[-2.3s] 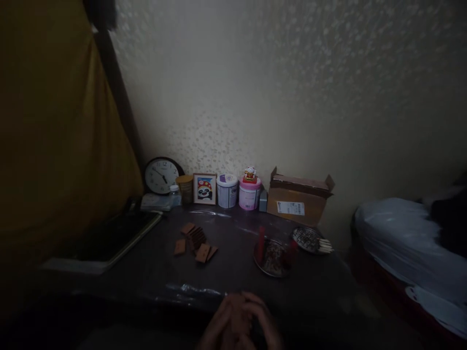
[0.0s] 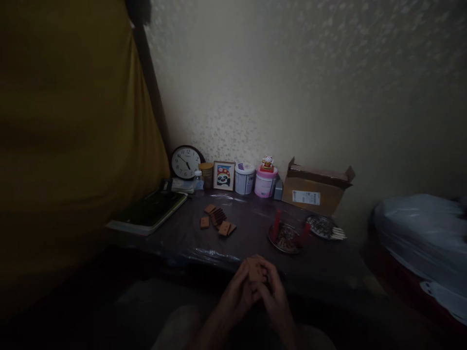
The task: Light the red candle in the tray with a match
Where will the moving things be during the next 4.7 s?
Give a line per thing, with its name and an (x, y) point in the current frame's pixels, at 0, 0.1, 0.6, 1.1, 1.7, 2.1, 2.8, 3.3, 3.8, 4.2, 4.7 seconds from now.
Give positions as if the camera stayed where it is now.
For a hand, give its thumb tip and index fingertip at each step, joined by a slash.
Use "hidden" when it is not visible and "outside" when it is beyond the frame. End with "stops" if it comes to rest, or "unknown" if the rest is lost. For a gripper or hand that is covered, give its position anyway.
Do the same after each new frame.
small brown matchbox: (255, 272) (255, 273) (256, 273) (255, 275) (260, 291) (256, 289) (253, 290) (254, 291) (255, 293) stops
left hand: (248, 265)/(257, 261) (248, 265)/(257, 261) (250, 267)/(257, 261) (248, 269)/(257, 262) (253, 279)/(266, 277) (251, 279)/(264, 276) (252, 275)/(261, 273) (256, 276)/(260, 273) (258, 279)/(261, 274) (259, 280)/(263, 278) (258, 280)/(262, 278)
right hand: (258, 279)/(258, 262) (257, 279)/(258, 261) (257, 278)/(258, 261) (265, 273)/(262, 262) (269, 273)/(269, 276) (269, 273)/(269, 278) (265, 275)/(264, 280) (264, 279)/(261, 282) (264, 281)/(258, 284) (264, 283)/(261, 291) (264, 284)/(262, 293)

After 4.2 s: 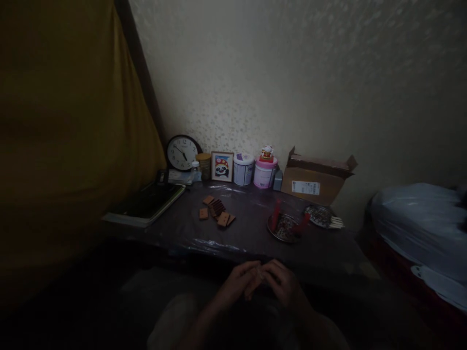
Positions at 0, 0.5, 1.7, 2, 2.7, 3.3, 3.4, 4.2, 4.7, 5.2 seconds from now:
small brown matchbox: (254, 282) (254, 283) (252, 280) (252, 275) (245, 272) (246, 267) (249, 267) (253, 260) (254, 266) (247, 282)
wooden match: hidden hidden hidden (262, 266) (276, 259) (273, 258) (272, 258) (268, 257) (278, 253) (286, 258)
left hand: (259, 268)/(263, 266) (258, 269)/(262, 266) (256, 267)/(259, 263) (253, 262)/(256, 256) (247, 258)/(251, 257) (248, 253)/(247, 262) (250, 254)/(249, 262) (252, 263)/(254, 253) (252, 265)/(255, 257) (243, 289)/(244, 275)
right hand: (263, 271)/(261, 279) (263, 272)/(262, 281) (265, 274)/(264, 279) (264, 268)/(263, 268) (276, 259)/(284, 268) (247, 278)/(250, 281) (249, 274)/(252, 278) (272, 258)/(269, 256) (281, 257)/(278, 252) (289, 261)/(286, 257)

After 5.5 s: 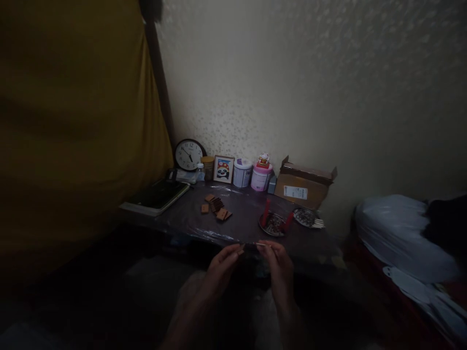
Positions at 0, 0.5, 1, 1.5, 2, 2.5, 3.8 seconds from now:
wooden match: (261, 245) (249, 248) (248, 244) (252, 246) (264, 236) (259, 247) (273, 232)
left hand: (240, 254)/(239, 246) (241, 254)/(239, 249) (239, 250)/(238, 246) (241, 247)/(239, 243) (241, 248)/(240, 244) (241, 248)/(239, 243) (229, 252)/(229, 248)
right hand: (266, 245)/(264, 244) (255, 257)/(250, 249) (255, 253)/(251, 248) (259, 251)/(253, 247) (268, 239)/(266, 238) (258, 250)/(254, 246) (279, 234)/(278, 235)

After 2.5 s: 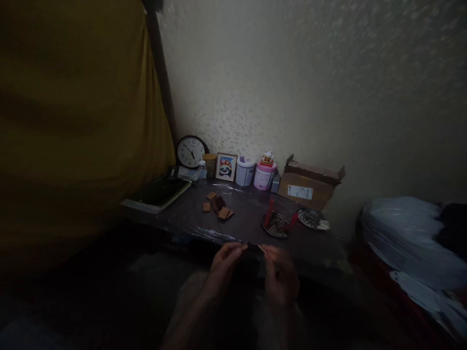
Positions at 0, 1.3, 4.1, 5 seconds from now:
small brown matchbox: (242, 248) (232, 254) (237, 264) (241, 269)
wooden match: (262, 249) (277, 233) hidden hidden
left hand: (243, 250)/(242, 245) (231, 254)/(231, 249) (231, 267)/(237, 262) (232, 271)/(238, 268)
right hand: (261, 252)/(257, 248) (283, 235)/(281, 237) (314, 239)/(309, 240) (242, 275)/(242, 264)

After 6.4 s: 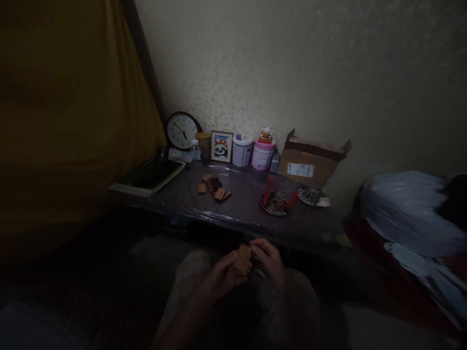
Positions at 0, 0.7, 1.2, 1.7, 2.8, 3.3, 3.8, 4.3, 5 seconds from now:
small brown matchbox: (243, 259) (237, 264) (234, 267) (236, 267) (230, 252) (238, 246) (239, 245) (234, 245) (240, 236)
wooden match: hidden hidden hidden hidden (245, 245) (236, 250) (249, 241) (246, 245) (250, 235)
right hand: (252, 246)/(250, 246) (247, 253)/(245, 254) (244, 258)/(239, 259) (245, 257)/(243, 262) (250, 247)/(248, 250) (240, 254)/(240, 257) (253, 245)/(253, 249) (253, 248)/(250, 252) (255, 237)/(250, 234)

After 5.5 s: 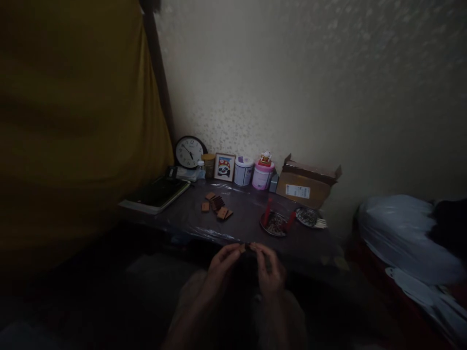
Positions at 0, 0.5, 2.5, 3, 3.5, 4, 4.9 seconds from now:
small brown matchbox: (241, 249) (242, 247) (225, 267) (221, 267) (222, 266) (221, 264) (221, 262)
wooden match: (250, 248) (250, 245) (274, 225) (277, 220) (276, 213) (276, 205) (275, 199)
left hand: (243, 253)/(240, 246) (242, 250)/(240, 245) (212, 269)/(219, 262) (214, 268)/(220, 263) (214, 268)/(220, 262) (214, 265)/(221, 261) (213, 264)/(222, 259)
right hand: (258, 252)/(255, 247) (257, 251)/(252, 246) (281, 224)/(279, 224) (283, 221)/(279, 220) (281, 215)/(279, 213) (282, 206)/(281, 205) (280, 199)/(279, 199)

